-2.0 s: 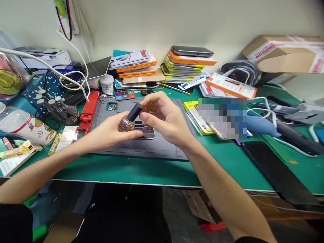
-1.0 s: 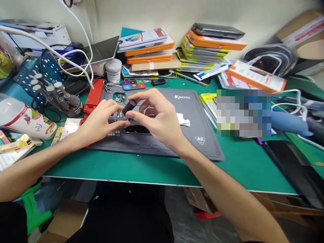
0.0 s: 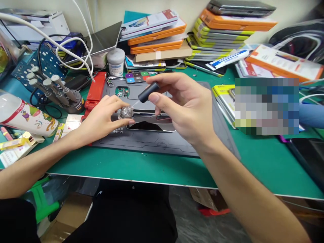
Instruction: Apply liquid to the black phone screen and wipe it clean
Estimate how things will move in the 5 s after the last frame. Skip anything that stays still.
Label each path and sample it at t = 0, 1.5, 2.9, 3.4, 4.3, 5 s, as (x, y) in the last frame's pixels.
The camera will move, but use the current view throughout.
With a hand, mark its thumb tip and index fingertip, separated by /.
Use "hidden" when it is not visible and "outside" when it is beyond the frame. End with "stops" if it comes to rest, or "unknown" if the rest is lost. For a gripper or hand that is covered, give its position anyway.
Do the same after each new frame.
small clear glass bottle: (126, 113) (121, 103) stops
black applicator cap: (148, 92) (144, 117) (168, 100) (190, 104) (184, 108) (184, 105)
left hand: (134, 122)/(131, 112) (134, 109)/(127, 101) (129, 110)/(127, 103) stops
right hand: (148, 95)/(143, 82) (147, 120)/(141, 114) (165, 105)/(167, 91) (187, 109)/(189, 99) (182, 112)/(182, 105) (181, 110)/(181, 102)

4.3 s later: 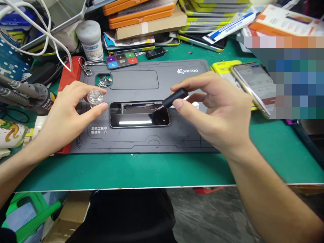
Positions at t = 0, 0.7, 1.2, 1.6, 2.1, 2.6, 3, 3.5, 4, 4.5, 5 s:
small clear glass bottle: (96, 99) (95, 98) (95, 98) (95, 98) (95, 99) (98, 101) (100, 111) (100, 112) (102, 115) (105, 118) (106, 118)
black applicator cap: (175, 98) (174, 95) (173, 96) (184, 90) (180, 93) (212, 69) (117, 66) (100, 85) (103, 102) (97, 109) (116, 103)
left hand: (108, 106)/(106, 95) (107, 105)/(106, 95) (109, 105)/(107, 95) (106, 104)/(106, 94) (104, 106)/(105, 94) (108, 109)/(107, 99) (112, 119)/(108, 108) (112, 118)/(105, 109) (114, 122)/(106, 113) (117, 124)/(109, 114) (117, 127)/(111, 115)
right hand: (173, 103)/(172, 94) (172, 101)/(170, 90) (170, 102)/(169, 92) (182, 96)/(181, 83) (179, 97)/(178, 88) (211, 76)/(211, 60) (116, 75)/(111, 50) (103, 89)/(91, 69) (93, 106)/(98, 99) (96, 110)/(82, 97) (101, 115)/(74, 89)

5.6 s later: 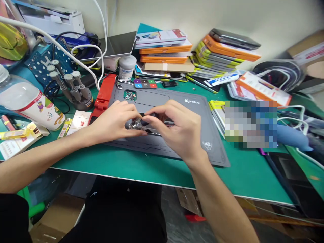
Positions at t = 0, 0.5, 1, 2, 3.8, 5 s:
small clear glass bottle: (134, 125) (133, 122) (133, 120) (200, 95) (192, 85) (192, 85)
black applicator cap: (147, 121) (150, 117) (150, 114) (216, 85) (202, 76) (202, 76)
clear glass screen protector: (151, 99) (151, 99) (151, 99) (151, 99) (164, 92) (168, 107)
left hand: (146, 134)/(139, 124) (146, 131)/(141, 122) (145, 130)/(138, 122) (143, 103)/(149, 84) (148, 98)/(156, 82) (152, 97)/(150, 79)
right hand: (144, 117)/(145, 117) (149, 119)/(148, 116) (146, 116)/(145, 114) (204, 90)/(206, 87) (165, 102)/(175, 77) (182, 119)/(185, 96)

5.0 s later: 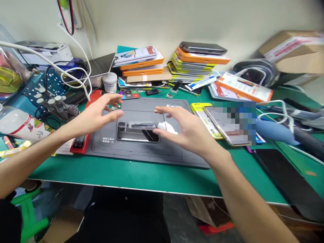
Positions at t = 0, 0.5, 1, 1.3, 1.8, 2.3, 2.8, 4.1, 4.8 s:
clear glass screen protector: (139, 119) (139, 128) (140, 129) (139, 129) (137, 129) (137, 129) (137, 129) (140, 127) (141, 127)
left hand: (122, 113)/(124, 97) (124, 143)/(123, 121) (124, 142)/(123, 124) (123, 142)/(123, 124) (123, 141)/(123, 124) (123, 141)/(122, 124) (123, 141)/(121, 123) (122, 139)/(121, 121) (122, 139)/(122, 121)
right hand: (155, 129)/(155, 109) (153, 138)/(153, 117) (152, 139)/(151, 119) (152, 139)/(151, 118) (153, 139)/(150, 117) (152, 140)/(150, 118) (152, 139)/(149, 120) (152, 138)/(153, 120) (153, 136)/(152, 120)

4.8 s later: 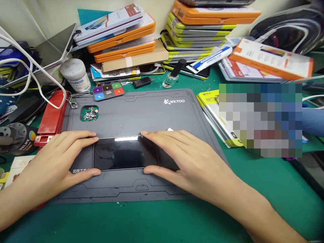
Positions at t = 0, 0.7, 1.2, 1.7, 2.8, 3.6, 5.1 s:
right hand: (146, 164)/(143, 136) (146, 163)/(143, 137) (145, 165)/(143, 136) (145, 165)/(143, 137) (145, 168)/(142, 140) (146, 194)/(144, 166) (141, 191)/(140, 162)

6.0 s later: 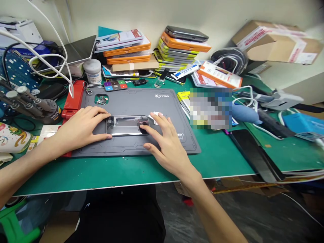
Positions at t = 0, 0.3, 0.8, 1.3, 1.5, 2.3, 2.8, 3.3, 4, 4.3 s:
right hand: (142, 145)/(140, 128) (149, 138)/(147, 120) (151, 141)/(145, 133) (147, 137)/(142, 122) (143, 133)/(140, 119) (143, 130)/(140, 119) (142, 136)/(135, 126) (144, 129)/(137, 121) (139, 143)/(132, 133) (131, 147)/(124, 134)

